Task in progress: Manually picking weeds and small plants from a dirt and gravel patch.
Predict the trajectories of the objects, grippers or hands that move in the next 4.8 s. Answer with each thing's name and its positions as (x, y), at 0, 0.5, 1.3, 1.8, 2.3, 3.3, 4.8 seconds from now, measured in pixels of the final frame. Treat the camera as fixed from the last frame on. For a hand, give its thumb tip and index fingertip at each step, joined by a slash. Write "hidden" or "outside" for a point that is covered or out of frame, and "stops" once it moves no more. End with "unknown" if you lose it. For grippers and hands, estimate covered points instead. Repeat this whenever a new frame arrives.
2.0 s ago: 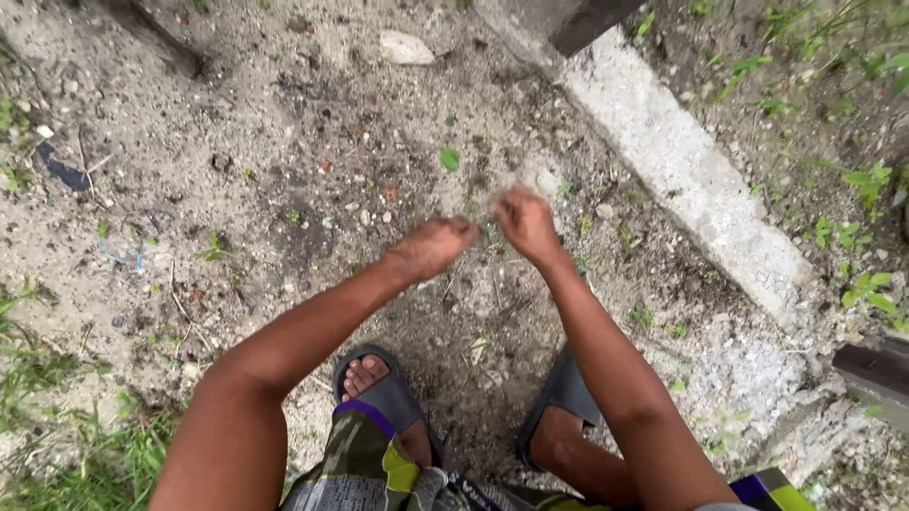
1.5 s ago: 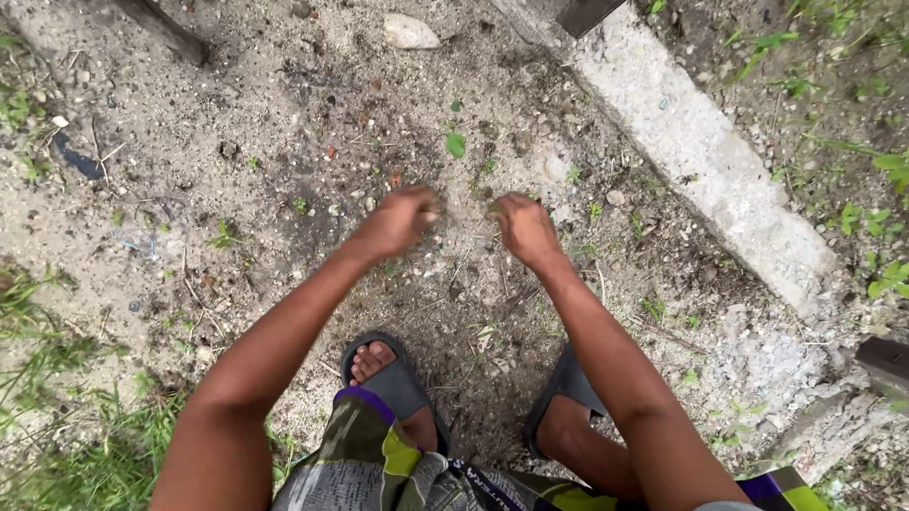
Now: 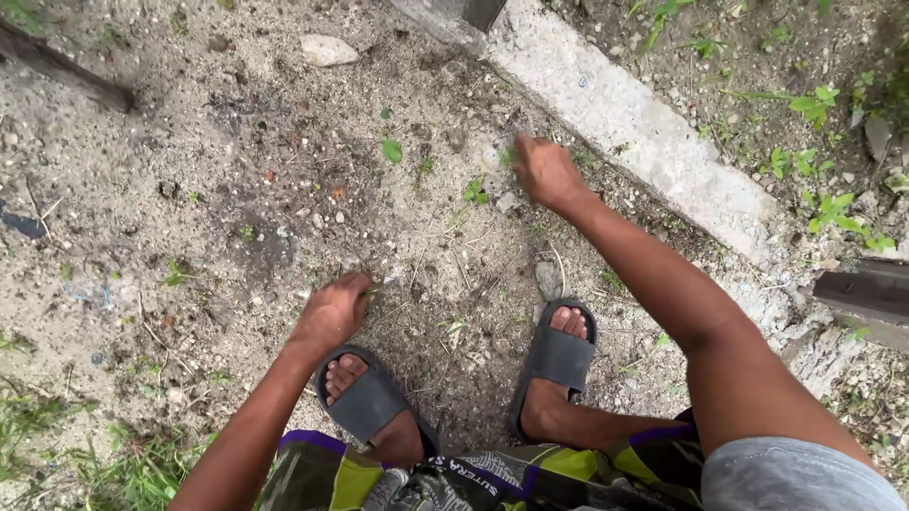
small green weed clump: (474, 193) (469, 198) (366, 272) (357, 272) hidden hidden hidden
small green weed sprig: hidden hidden hidden (474, 205) (459, 235) (411, 226) hidden
left hand: (367, 296)/(365, 289) (373, 290)/(373, 292) (344, 254)/(374, 254) (335, 250)/(363, 253) (228, 428)/(210, 420) (330, 256)/(341, 257) (386, 289)/(384, 290)
right hand: (517, 151)/(518, 160) (470, 183)/(466, 184) (454, 201)/(443, 176) (462, 212)/(481, 202) (452, 213)/(455, 220) (407, 201)/(403, 205) (635, 205)/(639, 215)

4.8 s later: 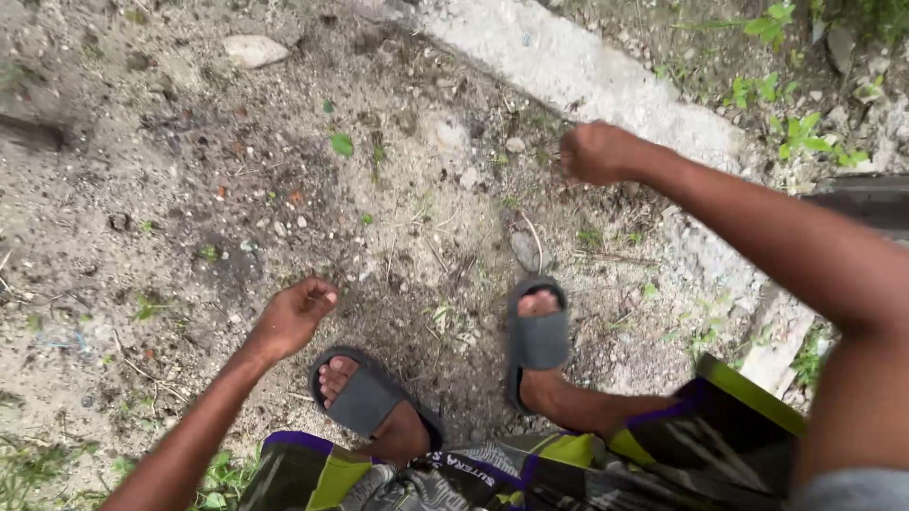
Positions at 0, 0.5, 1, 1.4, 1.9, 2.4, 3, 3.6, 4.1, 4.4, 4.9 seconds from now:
green grassy weed tuft: (588, 238) (588, 238) (588, 238) (588, 238) (588, 238) (588, 238) (585, 238) (634, 198) (604, 250) (610, 213) (584, 217)
left hand: (333, 294)/(334, 295) (398, 227)/(433, 195) (406, 221)/(423, 206) (486, 225)/(490, 213) (476, 229)/(488, 217) (445, 192)/(448, 196) (422, 197)/(421, 200) (417, 201)/(418, 205) (416, 202)/(417, 205) (416, 205)/(416, 207) (430, 199)/(434, 196)
right hand: (573, 166)/(578, 176) (507, 215)/(509, 193) (521, 191)/(520, 190) (535, 180)/(526, 182) (547, 179)/(549, 186) (563, 185)/(543, 181) (575, 243)/(603, 246) (646, 201)/(649, 214) (604, 239)/(627, 259) (611, 209)/(617, 228) (585, 215)/(583, 225)

